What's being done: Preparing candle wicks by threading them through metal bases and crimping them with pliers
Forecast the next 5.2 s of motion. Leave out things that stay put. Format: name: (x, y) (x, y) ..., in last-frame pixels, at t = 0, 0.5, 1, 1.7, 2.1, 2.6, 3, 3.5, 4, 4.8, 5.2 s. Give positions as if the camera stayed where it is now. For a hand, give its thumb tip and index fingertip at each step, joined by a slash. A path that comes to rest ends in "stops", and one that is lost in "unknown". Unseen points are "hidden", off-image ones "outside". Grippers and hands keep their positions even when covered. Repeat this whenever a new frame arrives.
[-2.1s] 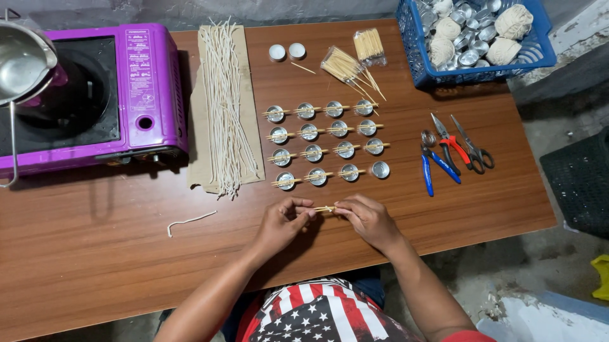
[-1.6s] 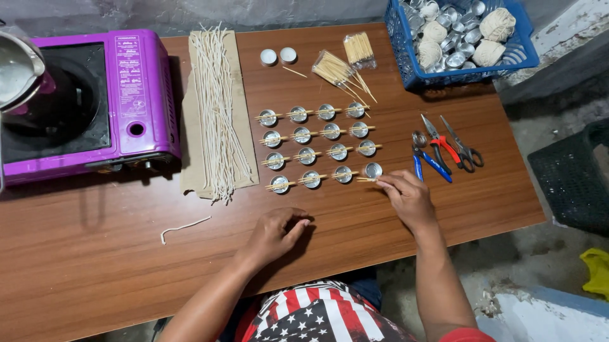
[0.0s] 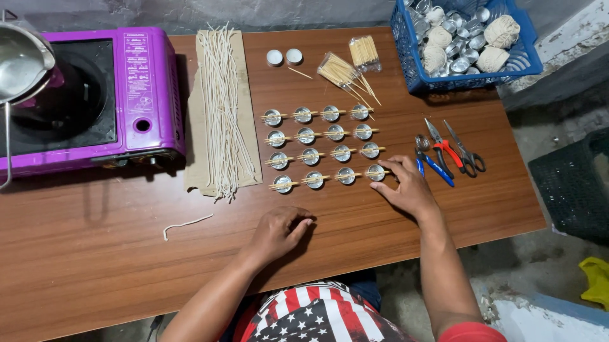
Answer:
single bent white wick string: (186, 224) (186, 224) (186, 224) (186, 224) (186, 224) (186, 224) (186, 224) (186, 224) (190, 224) (209, 215) (220, 213)
left hand: (310, 222)/(311, 217) (308, 222)/(310, 217) (308, 221)/(311, 217) (308, 222)/(309, 217) (309, 222)/(310, 217) (309, 222)/(310, 218) (305, 223)/(307, 218) (247, 223)/(247, 214) (199, 223)/(195, 214) (202, 217)/(201, 219) (215, 217)/(214, 212)
right hand: (374, 185)/(379, 162) (381, 184)/(385, 163) (394, 176)/(391, 168) (393, 176)/(388, 167) (384, 183)/(382, 165) (378, 187)/(379, 165) (385, 189)/(390, 162) (395, 181)/(395, 172) (401, 176)/(397, 171) (482, 164)/(481, 156) (478, 161)/(481, 148)

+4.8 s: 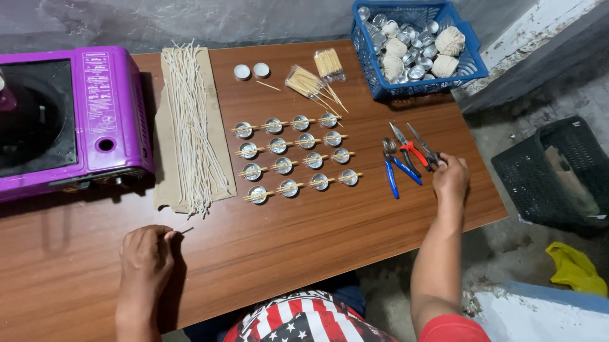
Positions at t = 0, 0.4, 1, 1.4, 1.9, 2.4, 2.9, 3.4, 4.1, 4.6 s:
single bent white wick string: (180, 233) (192, 230) (199, 231) (202, 229) (211, 224) (212, 221) (218, 224) stops
black-handled scissors: (427, 152) (428, 149) (435, 138) (446, 128) (336, 185) (258, 245) (244, 247) (241, 247) stops
left hand: (173, 235)/(171, 238) (187, 235)/(186, 229) (199, 233)/(198, 234) (201, 232)/(200, 231) (210, 229)/(206, 227) (210, 227)/(208, 224) (217, 228)/(214, 226) stops
right hand: (444, 161)/(443, 154) (440, 159)/(442, 147) (438, 158)/(441, 144) (442, 142)/(454, 132) (336, 207)/(333, 181) (264, 262)/(259, 250) (247, 263)/(245, 252) (242, 263)/(242, 251) stops

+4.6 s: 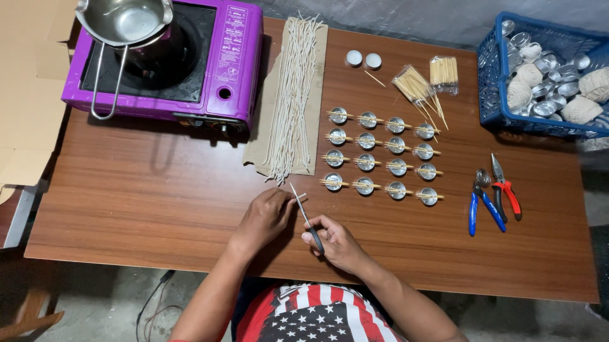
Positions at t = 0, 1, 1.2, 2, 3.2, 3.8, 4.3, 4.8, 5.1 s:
single bent white wick string: (295, 198) hidden hidden (242, 197) (254, 195) stops
black-handled scissors: (308, 224) (310, 227) (341, 227) (531, 192) stops
pair of wooden toothpicks: hidden hidden hidden hidden hidden hidden hidden (437, 110) (400, 159)
left hand: (293, 202)/(294, 199) (283, 199)/(282, 195) (271, 194)/(270, 191) (299, 191)/(293, 191) (297, 190)/(297, 189) (293, 189)/(294, 190) (291, 189)/(293, 190) (291, 189)/(291, 188) (312, 200)/(313, 192)
right hand: (304, 237)/(304, 228) (305, 243)/(305, 230) (343, 246)/(337, 217) (530, 207)/(536, 197) (431, 101)/(429, 98) (418, 90)/(419, 88) (420, 92)/(417, 95) (443, 112)/(443, 123) (411, 166)/(409, 169)

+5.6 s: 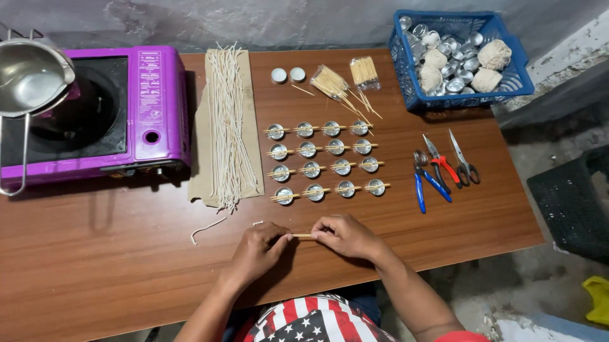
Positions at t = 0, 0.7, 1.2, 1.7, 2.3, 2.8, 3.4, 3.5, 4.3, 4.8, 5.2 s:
pair of wooden toothpicks: (303, 236) (300, 229) (301, 229) (298, 225) (297, 222) (303, 223) (305, 232) (306, 235) (298, 228) (302, 223) (303, 222)
small coil of metal wire: (421, 158) (421, 158) (421, 158) (409, 160) (394, 163) (324, 206) (315, 228) (314, 229) (318, 230) stops
left hand: (290, 239)/(293, 237) (288, 234)/(291, 232) (293, 232)/(290, 233) (290, 227)/(291, 227) (291, 226)/(292, 223) (297, 228)/(299, 218) (299, 236)/(303, 232) (299, 237)/(303, 233) (295, 229)/(295, 229) (302, 232)/(303, 228) (300, 230)/(302, 225)
right hand: (314, 238)/(315, 236) (308, 229)/(304, 226) (333, 212)/(330, 208) (411, 152)/(421, 155) (395, 160)/(395, 164) (317, 208)/(326, 216) (313, 214)/(319, 226) (314, 214)/(320, 225) (301, 234)/(302, 233) (318, 218)/(316, 218) (311, 220)/(312, 222)

